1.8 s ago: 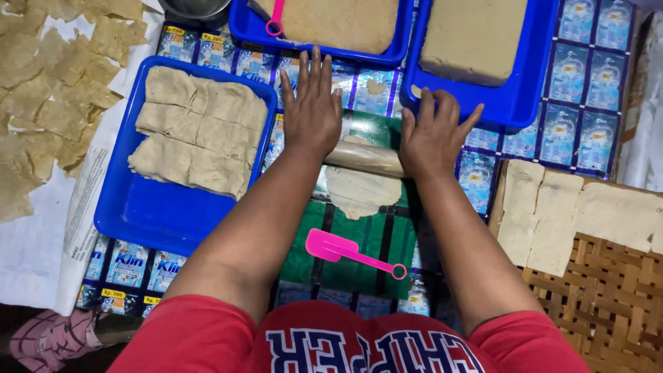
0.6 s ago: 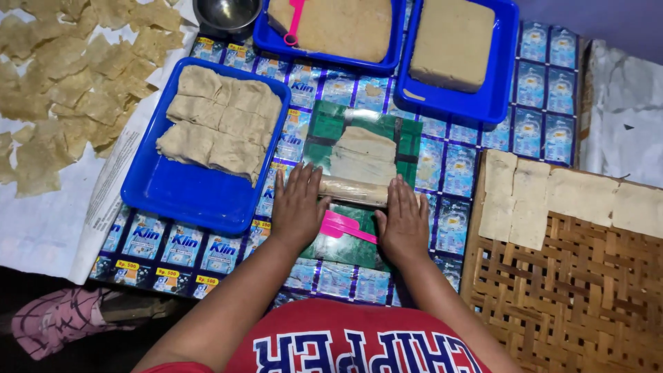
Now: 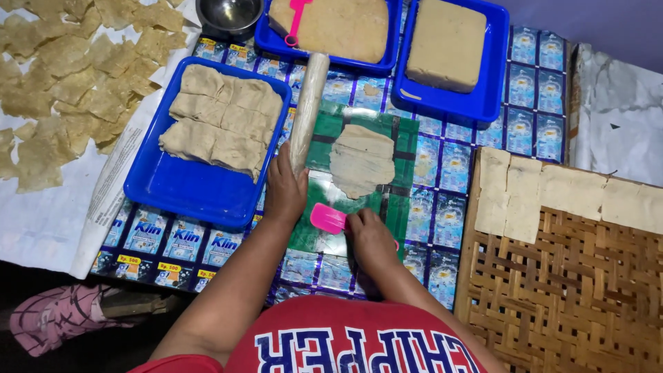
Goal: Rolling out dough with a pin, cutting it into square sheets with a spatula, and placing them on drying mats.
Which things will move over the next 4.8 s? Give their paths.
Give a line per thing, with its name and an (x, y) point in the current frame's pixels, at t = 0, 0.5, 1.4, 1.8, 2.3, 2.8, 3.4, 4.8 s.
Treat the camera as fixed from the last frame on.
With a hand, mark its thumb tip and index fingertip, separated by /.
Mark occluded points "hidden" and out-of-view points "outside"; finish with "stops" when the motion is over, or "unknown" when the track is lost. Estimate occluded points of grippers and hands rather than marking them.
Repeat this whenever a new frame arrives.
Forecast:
pink plastic spatula: (345, 225) (379, 219) (392, 191) (415, 172) (434, 188) (421, 185) (378, 175) (352, 182)
left hand: (307, 173)/(287, 145) (303, 168)/(307, 154) stops
right hand: (350, 231)/(350, 221) (375, 230)/(384, 227) (385, 188)/(392, 193) (405, 169)/(414, 169) (425, 184)/(424, 186) (409, 184)/(410, 183) (363, 176)/(366, 175) (343, 168)/(353, 166)

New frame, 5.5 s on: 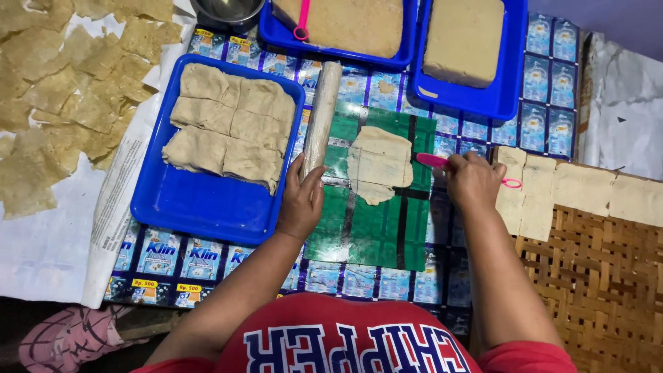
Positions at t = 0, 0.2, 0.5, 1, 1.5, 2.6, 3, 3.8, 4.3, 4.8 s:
plastic-wrapped rolling pin: (320, 121) (321, 122) (323, 121) (321, 121) (320, 122) (318, 127) (319, 128) (317, 129) (321, 129) (332, 140)
pink plastic spatula: (459, 168) (457, 165) (452, 163) (426, 157) (410, 156) (424, 169) (430, 216) (413, 142) (425, 199) (420, 204)
dough scraps: (375, 193) (375, 193) (375, 193) (375, 193) (375, 193) (375, 193) (375, 193) (392, 123) (409, 143) (409, 143)
left hand: (320, 183)/(327, 168) (320, 184)/(327, 169) (322, 184)/(328, 170) (320, 184)/(327, 169) (318, 185)/(325, 170) (316, 186)/(323, 173) (318, 187)/(324, 173) (316, 187)/(322, 174) (321, 188)/(325, 171) (353, 190)/(356, 173)
right hand: (449, 169)/(450, 168) (447, 167)/(448, 167) (441, 167)/(443, 165) (415, 161)/(419, 160) (402, 162)/(404, 151) (422, 167)/(425, 169) (431, 210)/(433, 218) (416, 153)/(410, 137) (423, 203)/(423, 206) (417, 204)/(413, 213)

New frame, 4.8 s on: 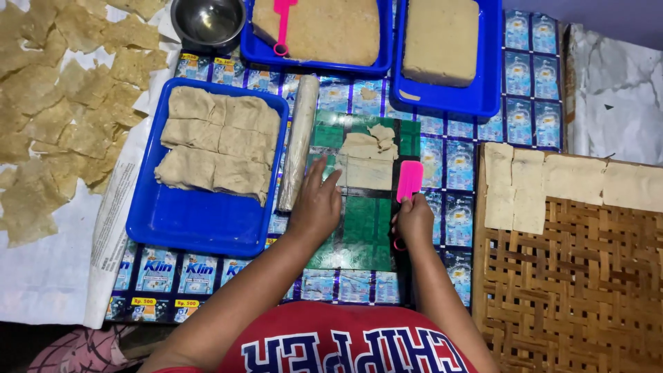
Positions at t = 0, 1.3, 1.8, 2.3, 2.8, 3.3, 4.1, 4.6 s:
pink plastic spatula: (406, 199) (406, 204) (426, 197) (426, 197) (426, 197) (426, 197) (426, 197) (413, 196)
thin dough sheet: (369, 174) (359, 174) (422, 208) (512, 235) (572, 223) (580, 222) (583, 217) (583, 217)
left hand: (337, 190)/(339, 173) (353, 169)/(349, 160) (408, 190)/(420, 183) (497, 213)/(505, 204) (569, 200)/(589, 187) (582, 197)/(598, 183) (517, 206)/(535, 196) (331, 207)/(337, 185)
right hand: (402, 200)/(400, 208) (398, 221)/(410, 210) (467, 207)/(439, 204) (559, 252)/(537, 242) (601, 258)/(587, 247) (603, 252)/(591, 241) (582, 266)/(573, 258) (404, 225)/(409, 204)

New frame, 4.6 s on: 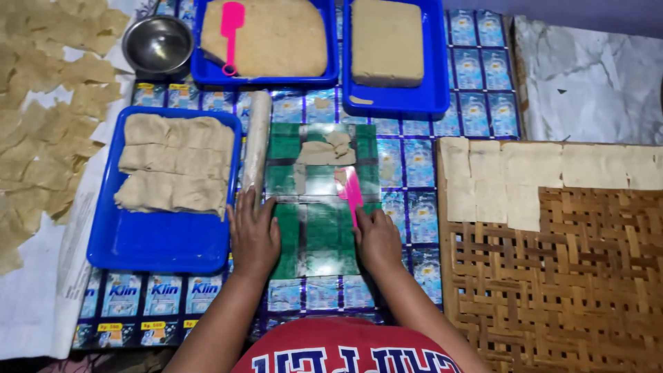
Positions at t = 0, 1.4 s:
pink plastic spatula: (354, 202) (360, 188)
left hand: (274, 221)/(275, 199) (260, 230)/(264, 206)
right hand: (355, 232)/(357, 210) (369, 194)/(367, 198)

